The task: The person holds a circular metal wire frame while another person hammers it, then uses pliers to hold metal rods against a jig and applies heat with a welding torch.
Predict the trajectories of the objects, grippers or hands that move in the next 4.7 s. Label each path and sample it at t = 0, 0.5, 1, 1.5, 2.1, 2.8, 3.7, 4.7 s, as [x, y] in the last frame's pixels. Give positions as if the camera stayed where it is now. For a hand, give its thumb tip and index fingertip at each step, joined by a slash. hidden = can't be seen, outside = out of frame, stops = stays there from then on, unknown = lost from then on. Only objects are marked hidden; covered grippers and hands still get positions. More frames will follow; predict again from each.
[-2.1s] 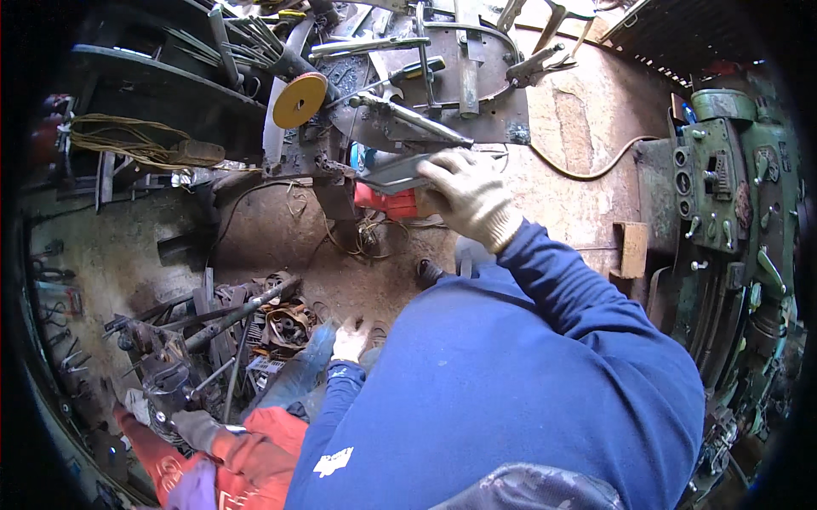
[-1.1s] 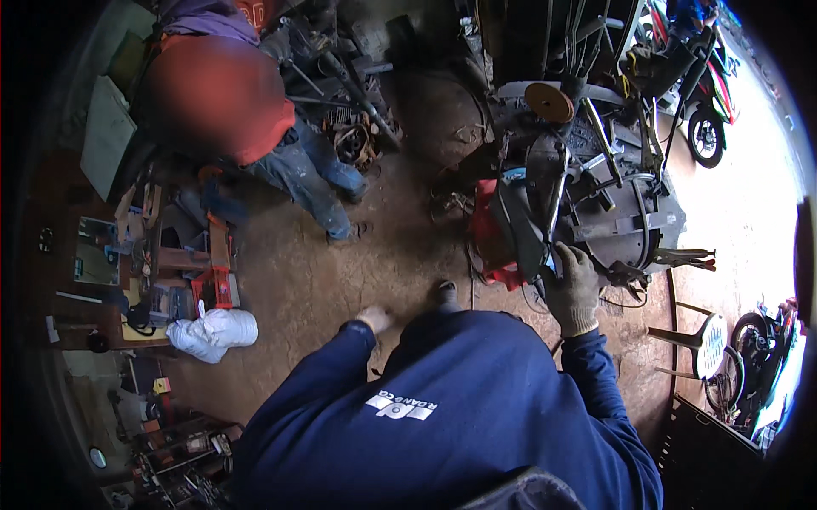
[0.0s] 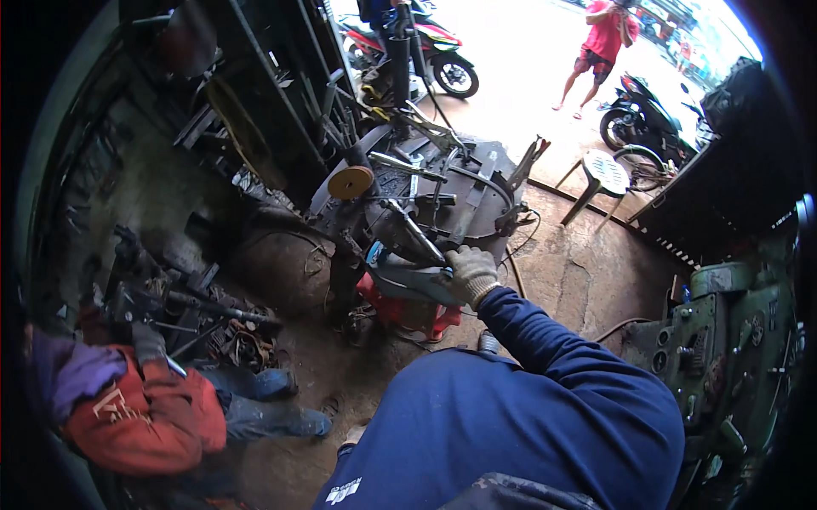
left hand: [374, 420]/[366, 421] [372, 400]/[364, 400] [372, 414]/[365, 415] [381, 409]/[376, 412] [431, 404]/[418, 406] [433, 416]/[420, 418] unknown
right hand: [437, 278]/[450, 259] [441, 262]/[454, 258] [460, 324]/[461, 301] [551, 369]/[563, 372] [546, 317]/[547, 325] [547, 304]/[549, 308] [549, 337]/[555, 337] [565, 310]/[568, 317]

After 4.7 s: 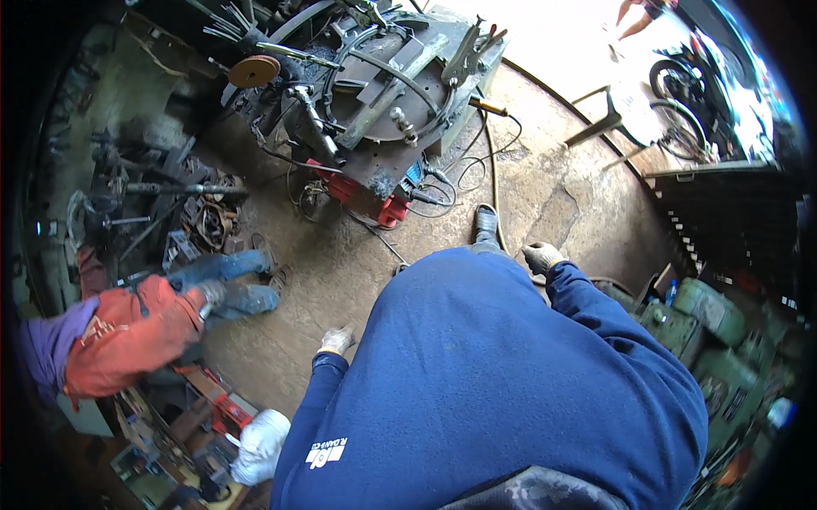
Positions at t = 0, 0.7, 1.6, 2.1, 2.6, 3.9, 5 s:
thin curved metal rod: hidden hidden hidden hidden hidden [435, 71] [417, 32]
left hand: [352, 326]/[347, 327] [394, 316]/[385, 324] [447, 296]/[443, 299] [494, 263]/[477, 273] [491, 270]/[479, 277] [594, 263]/[582, 259] [543, 203]/[531, 202]
right hand: [520, 247]/[522, 256] [522, 184]/[524, 195] [524, 128]/[530, 138] [520, 110]/[527, 117] [542, 123]/[550, 129] [467, 62]/[468, 65] [489, 15]/[477, 14]

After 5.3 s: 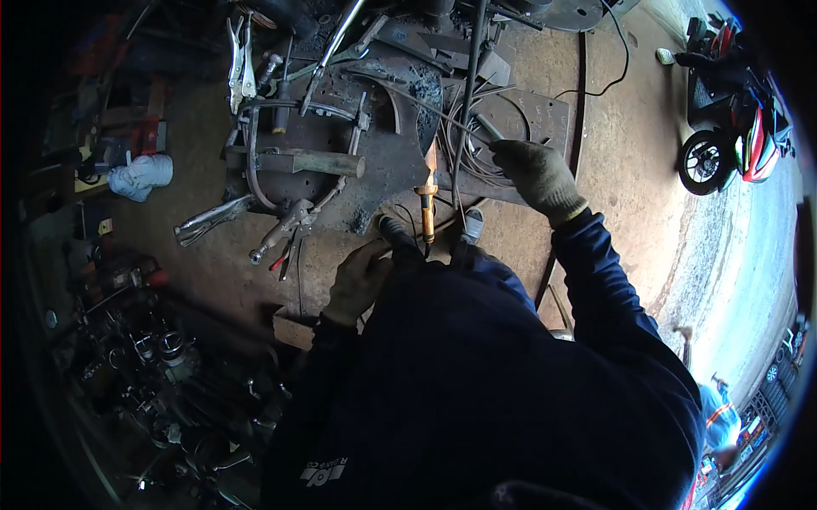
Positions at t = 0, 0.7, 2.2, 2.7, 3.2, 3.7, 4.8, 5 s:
thin curved metal rod: [421, 102] [411, 89] [418, 89] [425, 91] [429, 91] [425, 87] [414, 87] [414, 98]
left hand: [387, 261]/[383, 243] [352, 278]/[344, 264] [228, 198]/[232, 191] [233, 192]/[236, 188] [234, 193]/[234, 190] [233, 190]/[239, 186] [241, 179]/[230, 173] [239, 167]/[233, 174]
right hand: [503, 160]/[496, 148] [483, 132]/[480, 128] [487, 123]/[481, 115] [489, 120]/[477, 110] [492, 117]/[482, 112] [491, 119]/[481, 117] [481, 113]/[459, 119] [454, 150]/[445, 142]

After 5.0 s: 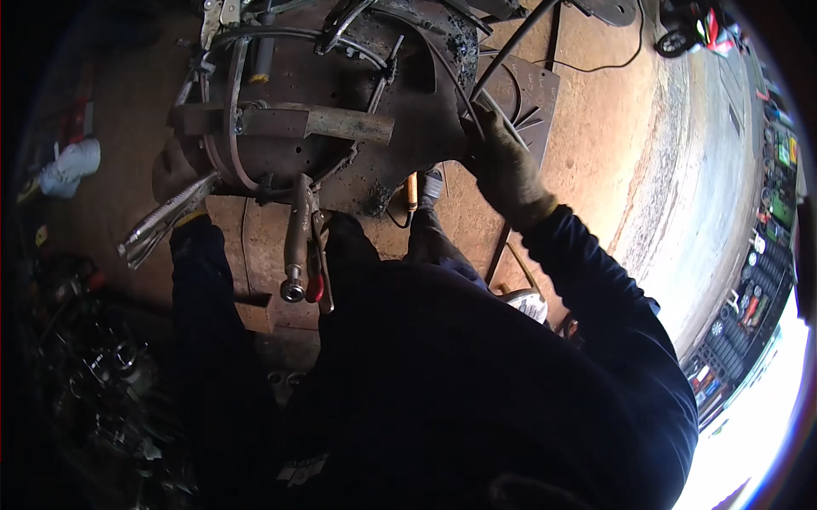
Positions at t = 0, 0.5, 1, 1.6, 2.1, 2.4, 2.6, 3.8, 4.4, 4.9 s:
thin curved metal rod: [438, 54] [439, 64] [442, 73] [437, 65] [434, 64] [432, 63] [431, 57] outside [207, 48] [217, 43]
left hand: [185, 137]/[176, 147] [203, 147]/[182, 136] [203, 147]/[180, 139] [189, 142]/[182, 146] [180, 139]/[178, 145] [178, 137]/[175, 142] [168, 141]/[170, 144] [197, 136]/[200, 120] [223, 129]/[222, 136] [233, 118]/[228, 123]
right hand: [489, 121]/[463, 108] [472, 132]/[432, 129] [470, 135]/[424, 145] [460, 135]/[415, 139] [435, 133]/[406, 141] [445, 127]/[419, 138] [453, 126]/[441, 139] [700, 95]/[715, 32] [496, 153]/[492, 135] [482, 153]/[478, 139]

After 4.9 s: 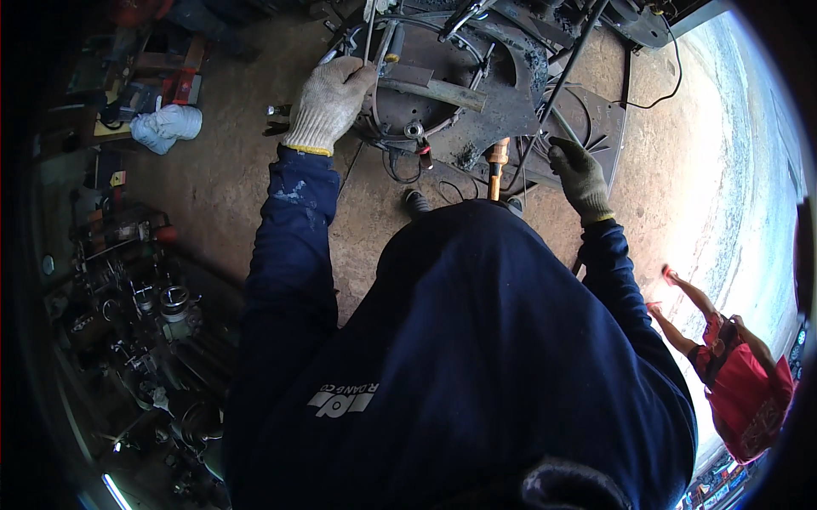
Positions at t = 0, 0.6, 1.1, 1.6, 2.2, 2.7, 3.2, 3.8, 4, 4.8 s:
thin curved metal rod: [371, 22] [378, 24] [385, 31] [379, 34] [383, 32] [376, 44] [394, 59] [395, 41] [398, 54] [402, 53]
left hand: [374, 70]/[365, 79] [376, 70]/[361, 71] [374, 70]/[356, 71] [374, 68]/[357, 71] [377, 68]/[363, 68] [381, 69]/[362, 73] [393, 79]/[380, 84] [378, 70]/[391, 52] [372, 85]/[398, 92] [383, 88]/[396, 90]
right hand: [552, 151]/[550, 142] [550, 161]/[551, 155] [548, 163]/[548, 157] [544, 171]/[544, 164] [540, 173]/[541, 167] [453, 205]/[450, 195] [368, 143]/[379, 141] [382, 136]/[392, 136] stops

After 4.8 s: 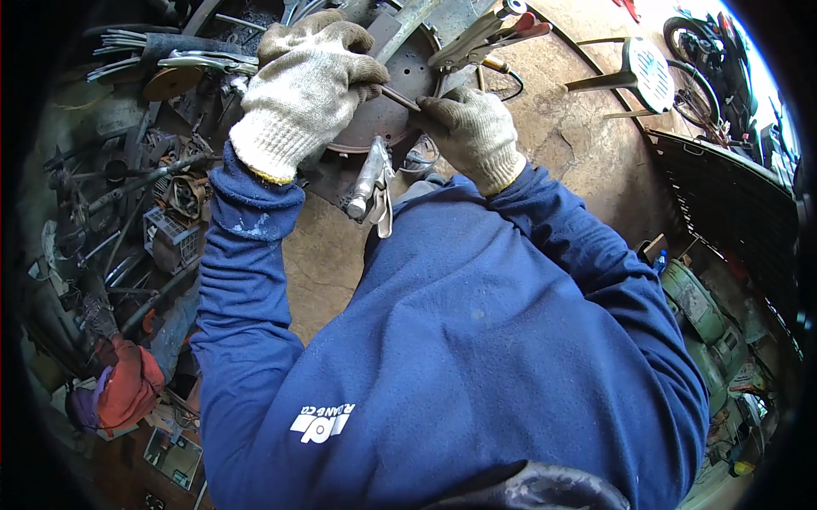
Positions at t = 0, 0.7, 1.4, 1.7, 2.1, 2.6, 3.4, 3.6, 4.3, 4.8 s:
left hand: [369, 85]/[377, 72] [365, 100]/[397, 76] [367, 102]/[395, 86] [362, 105]/[399, 87] [373, 105]/[398, 91] [370, 101]/[395, 90] [388, 108]/[398, 102] [395, 104]/[403, 101] [395, 102]/[403, 79] [335, 84]/[302, 50]
right hand: [418, 120]/[425, 109] [416, 120]/[422, 110] [464, 130]/[470, 110] [425, 125]/[435, 119] [428, 126]/[436, 122] [480, 122]/[488, 103] [425, 122]/[426, 105] stops

